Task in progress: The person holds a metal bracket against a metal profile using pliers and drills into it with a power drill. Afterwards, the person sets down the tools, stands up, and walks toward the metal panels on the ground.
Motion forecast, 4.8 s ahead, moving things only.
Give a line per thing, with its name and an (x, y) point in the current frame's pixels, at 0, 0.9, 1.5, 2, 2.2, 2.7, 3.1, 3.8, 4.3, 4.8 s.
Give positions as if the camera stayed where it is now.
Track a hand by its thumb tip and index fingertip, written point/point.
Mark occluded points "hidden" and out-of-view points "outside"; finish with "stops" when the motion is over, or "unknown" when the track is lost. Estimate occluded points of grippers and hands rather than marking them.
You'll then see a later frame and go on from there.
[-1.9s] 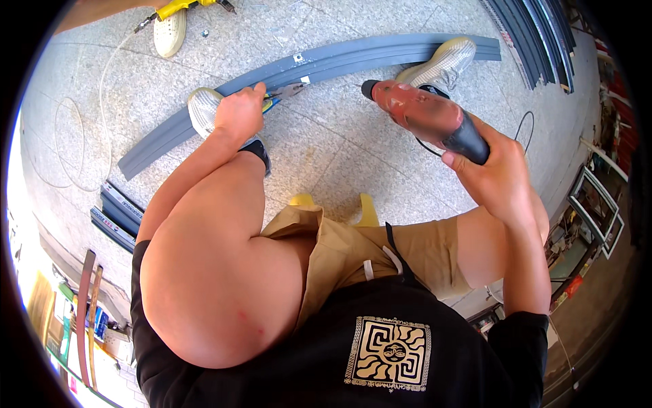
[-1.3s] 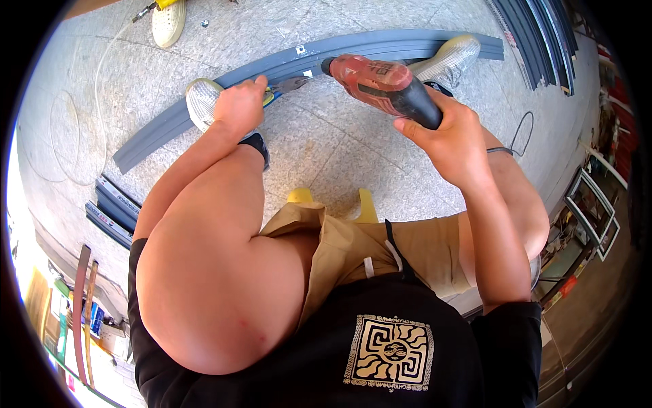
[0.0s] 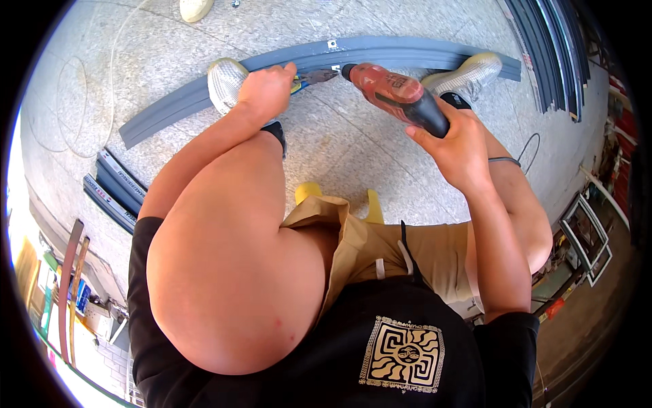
red and black power drill: (395, 94) (378, 67) (371, 69) (377, 92) (378, 92) (380, 89) (380, 81) (372, 79) stops
right hand: (413, 127)/(426, 97) (412, 88)/(422, 74) (409, 94)/(416, 82) (416, 121)/(414, 92) (414, 119)/(415, 91) (414, 115)/(419, 96) (415, 105)/(418, 87) (410, 105)/(415, 88) stops

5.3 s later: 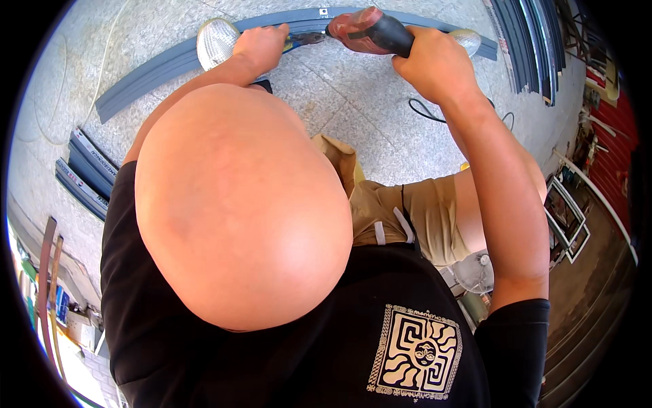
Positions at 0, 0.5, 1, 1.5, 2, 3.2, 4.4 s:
red and black power drill: (368, 32) (367, 29) (366, 28) (369, 28) (368, 26) (369, 25) (409, 23)
right hand: (404, 55)/(406, 43) (411, 58)/(406, 46) (409, 53)/(408, 43) (410, 52)/(409, 43) (408, 48)/(411, 43) (410, 49)/(410, 40) (445, 56)/(447, 43)

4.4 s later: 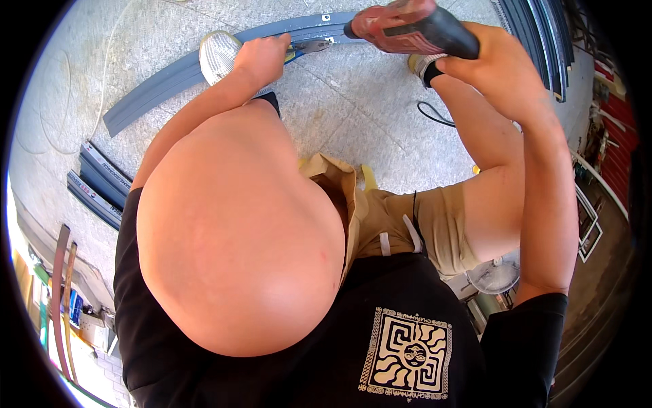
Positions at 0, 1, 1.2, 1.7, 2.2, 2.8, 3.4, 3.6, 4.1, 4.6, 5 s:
red and black power drill: (410, 29) (580, 116) (576, 118) (575, 112) (573, 110) (570, 109) (587, 130) (595, 155) (574, 194) (477, 215) (444, 211)
pliers with blue and yellow handles: (302, 48) (295, 49) (293, 49) (292, 51) (296, 51) (292, 54) (253, 54) (224, 66) hidden hidden hidden
left hand: (273, 54)/(280, 45) (267, 55)/(271, 47) (267, 56)/(271, 47) (266, 56)/(271, 47) (272, 54)/(277, 46) (270, 55)/(276, 46) (254, 61)/(240, 51) (222, 68)/(208, 66) (190, 151)/(186, 160) (198, 121)/(189, 133) (191, 132)/(183, 143)
right hand: (448, 62)/(450, 48) (564, 130)/(559, 131) (561, 133)/(557, 134) (559, 126)/(555, 130) (560, 131)/(557, 133) (558, 130)/(555, 131) (557, 126)/(553, 129) (557, 127)/(553, 129) (545, 163)/(538, 160) (459, 202)/(453, 195) (427, 208)/(421, 202)

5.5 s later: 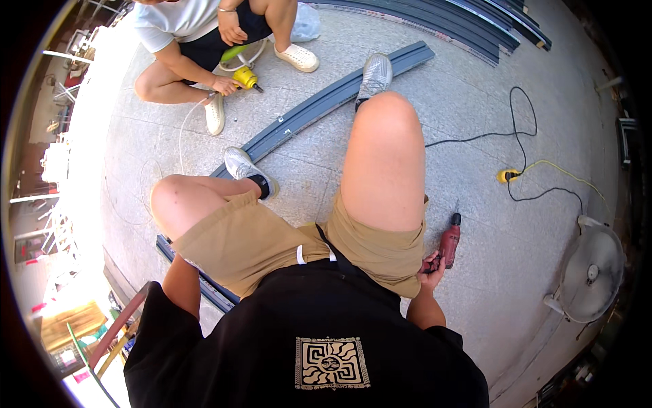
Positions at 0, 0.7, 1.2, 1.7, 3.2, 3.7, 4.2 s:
red and black power drill: (448, 245) (443, 245) (434, 251) (434, 251) hidden hidden hidden
pliers with blue and yellow handles: hidden hidden hidden hidden (155, 99) (250, 81) (230, 70)
left hand: (219, 202)/(218, 213) (236, 218)/(235, 229) (265, 226)/(263, 236) (269, 233)/(268, 242) (159, 98)/(170, 100) (245, 81)/(250, 94) (218, 72)/(232, 88)
right hand: (446, 254)/(440, 250) (429, 254)/(426, 258) (481, 206)/(481, 203) outside/(198, 407) (239, 92)/(248, 88) (251, 101)/(274, 95) (254, 106)/(272, 100)

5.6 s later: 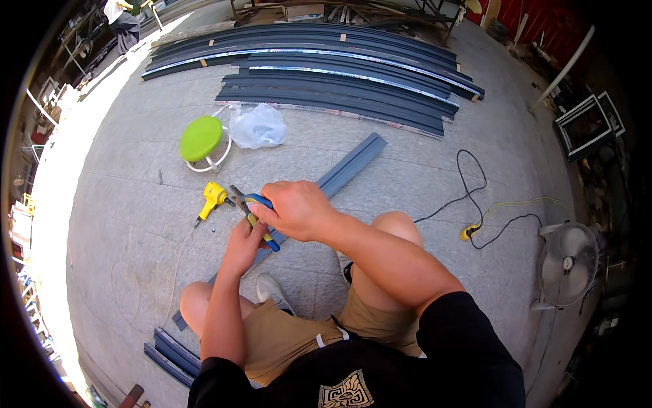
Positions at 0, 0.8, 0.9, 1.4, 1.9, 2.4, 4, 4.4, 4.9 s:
pliers with blue and yellow handles: (251, 209) (279, 245) (283, 249) (299, 267) (304, 268) stops
left hand: (260, 216)/(266, 225) (279, 255)/(273, 253) (279, 253)/(272, 250) stops
right hand: (254, 207)/(273, 203) (287, 229)/(289, 227) (290, 231)/(291, 230) (304, 252)/(304, 251) (307, 251)/(305, 250) stops

